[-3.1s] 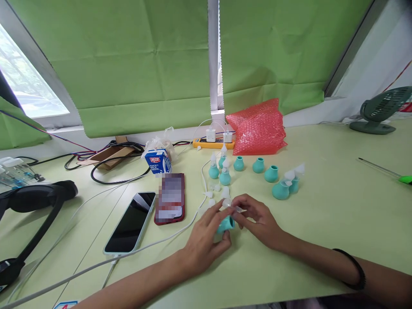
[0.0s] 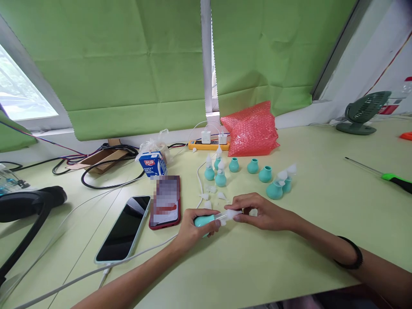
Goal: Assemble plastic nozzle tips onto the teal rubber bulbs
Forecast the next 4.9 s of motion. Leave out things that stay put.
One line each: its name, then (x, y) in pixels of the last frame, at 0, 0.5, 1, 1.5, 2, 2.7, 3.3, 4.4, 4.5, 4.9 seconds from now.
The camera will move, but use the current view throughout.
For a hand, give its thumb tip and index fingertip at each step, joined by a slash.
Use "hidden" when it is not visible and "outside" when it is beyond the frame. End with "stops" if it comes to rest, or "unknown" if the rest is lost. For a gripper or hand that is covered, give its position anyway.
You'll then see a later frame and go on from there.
teal rubber bulb: (204, 221) (205, 222) (205, 223) (242, 181) (247, 174) stops
clear plastic nozzle connector: (220, 218) (220, 218) (221, 219) (247, 171) (247, 168) (248, 165) stops
translucent white nozzle tip: (231, 214) (230, 215) (230, 216) (250, 165) (250, 162) (250, 159) stops
left hand: (221, 223)/(222, 218) (223, 223)/(226, 221) (224, 223)/(227, 221) (205, 203)/(210, 196) (210, 202)/(205, 196) (211, 195)/(213, 187) (213, 192)/(217, 182) (216, 210)/(219, 212) (215, 210)/(219, 210) (216, 212)/(217, 207)
right hand: (236, 219)/(223, 211) (235, 219)/(220, 215) (234, 218)/(221, 216) (249, 158)/(251, 169) (247, 157)/(247, 153) (226, 204)/(220, 198) (222, 214)/(214, 210) (225, 203)/(220, 207) (225, 202)/(222, 204) (224, 209)/(221, 210)

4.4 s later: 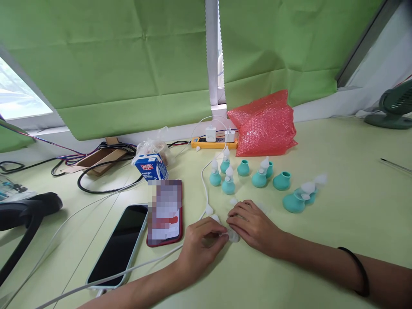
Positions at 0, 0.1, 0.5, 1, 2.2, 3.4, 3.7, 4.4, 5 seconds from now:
clear plastic nozzle connector: (232, 235) (230, 232) (226, 230) stops
left hand: (225, 235)/(229, 237) (224, 235)/(229, 234) (225, 235)/(226, 228) (226, 238)/(229, 231) (220, 230)/(226, 231) (225, 232)/(228, 224) (226, 231)/(226, 221) (226, 230)/(223, 221) (227, 235)/(224, 225)
right hand: (235, 222)/(230, 227) (237, 223)/(232, 226) (236, 234)/(232, 234) (236, 231)/(232, 230) (235, 236)/(232, 237) (236, 229)/(229, 224) (235, 230)/(229, 228) (237, 227)/(234, 226) (236, 231)/(232, 229)

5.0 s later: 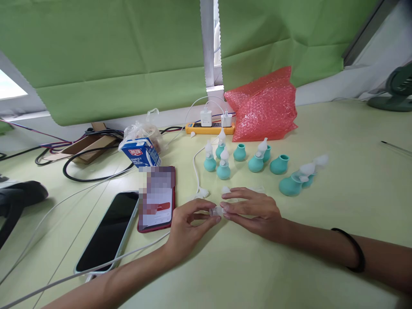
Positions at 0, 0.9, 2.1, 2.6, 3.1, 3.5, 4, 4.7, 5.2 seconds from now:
teal rubber bulb: (239, 154) (239, 154) (239, 154) (239, 154) (239, 154) (236, 152) (219, 237) (197, 232) (203, 224)
clear plastic nozzle connector: (217, 211) (218, 213) (216, 219) (219, 225) (216, 221) (208, 217) (205, 226) (234, 220) (231, 212)
left hand: (218, 219)/(216, 209) (217, 220)/(219, 214) (223, 228)/(223, 217) (224, 233)/(218, 224) (220, 230)/(218, 215) (214, 227)/(218, 208) (200, 239)/(208, 219) (212, 231)/(214, 218) (214, 227)/(215, 212)
right hand: (227, 215)/(223, 213) (226, 219)/(218, 216) (228, 229)/(220, 221) (238, 216)/(230, 198) (242, 144)/(243, 144) (236, 147)/(237, 151) (225, 241)/(219, 216) (230, 227)/(228, 216) (230, 219)/(223, 207)

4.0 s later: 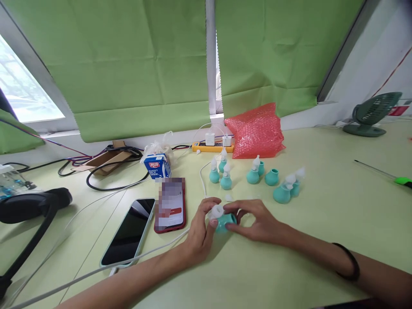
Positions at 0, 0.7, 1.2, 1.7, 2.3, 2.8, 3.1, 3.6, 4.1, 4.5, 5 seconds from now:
teal rubber bulb: (225, 223) (209, 221) (213, 215) (214, 223) (220, 229) (225, 232) (225, 234) (215, 228) (210, 222) (214, 229) (215, 230)
clear plastic nozzle connector: (216, 212) (236, 210) (233, 205) (236, 215) (235, 221) (237, 228) (238, 228) (231, 221) (226, 214) (230, 223) (230, 223)
translucent white nozzle tip: (229, 198) (229, 198) (229, 198) (229, 198) (229, 198) (229, 198) (229, 198) (229, 198) (236, 210) (240, 221) (239, 220)
left hand: (213, 220)/(218, 208) (220, 218)/(221, 210) (222, 216)/(222, 206) (230, 226)/(224, 219) (231, 230)/(227, 222) (236, 236)/(229, 225) (237, 237)/(233, 222) (228, 228)/(227, 219) (223, 220)/(223, 213) (229, 230)/(230, 222) (230, 232)/(231, 223)
right hand: (230, 225)/(225, 208) (233, 216)/(231, 208) (233, 209)/(227, 202) (235, 217)/(234, 213) (230, 214)/(237, 222) (229, 219)/(241, 224) (231, 214)/(242, 225) (231, 201)/(228, 192) (242, 215)/(236, 214) (248, 225)/(242, 228) (244, 224)/(240, 226)

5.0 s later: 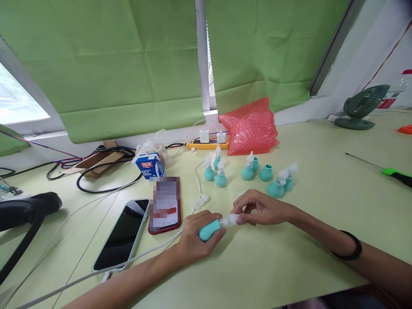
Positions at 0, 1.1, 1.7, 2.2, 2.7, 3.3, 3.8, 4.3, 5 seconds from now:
teal rubber bulb: (209, 230) (216, 202) (245, 176) (237, 178) stops
clear plastic nozzle connector: (224, 222) (227, 194) (233, 179) (237, 169) stops
translucent white nozzle tip: (233, 219) (234, 189) hidden hidden hidden (237, 162) stops
clear plastic nozzle connector: hidden hidden hidden hidden (213, 208) (215, 204) (216, 213) (220, 214) (224, 209)
left hand: (223, 232)/(225, 222) (227, 210)/(222, 194) (202, 206)/(204, 199) (206, 207)/(204, 204) (210, 213)/(214, 204) (206, 212)/(211, 210) (207, 214)/(214, 203) (217, 222)/(224, 213) (232, 211)/(234, 207)
right hand: (238, 223)/(234, 225) (233, 183)/(227, 191) (241, 155)/(253, 165) (232, 160)/(241, 169) (235, 171)/(237, 163) (221, 210)/(216, 202) (224, 215)/(218, 212) (227, 213)/(219, 212) (232, 211)/(223, 208)

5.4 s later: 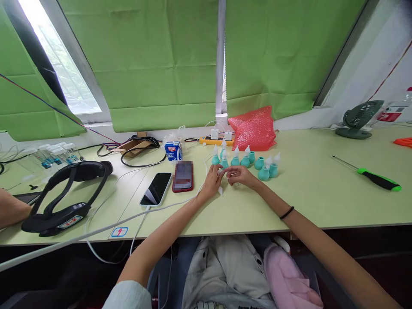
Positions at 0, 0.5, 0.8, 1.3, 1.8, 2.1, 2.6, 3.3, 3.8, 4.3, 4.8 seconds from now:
left hand: (223, 172)/(224, 168) (223, 170)/(222, 170) (223, 172)/(223, 169) (218, 174)/(221, 170) (216, 181)/(222, 171) (223, 180)/(225, 173) (224, 181)/(226, 170) (224, 179)/(226, 170) (225, 179)/(226, 171) (224, 176)/(225, 170) (222, 174)/(225, 169)

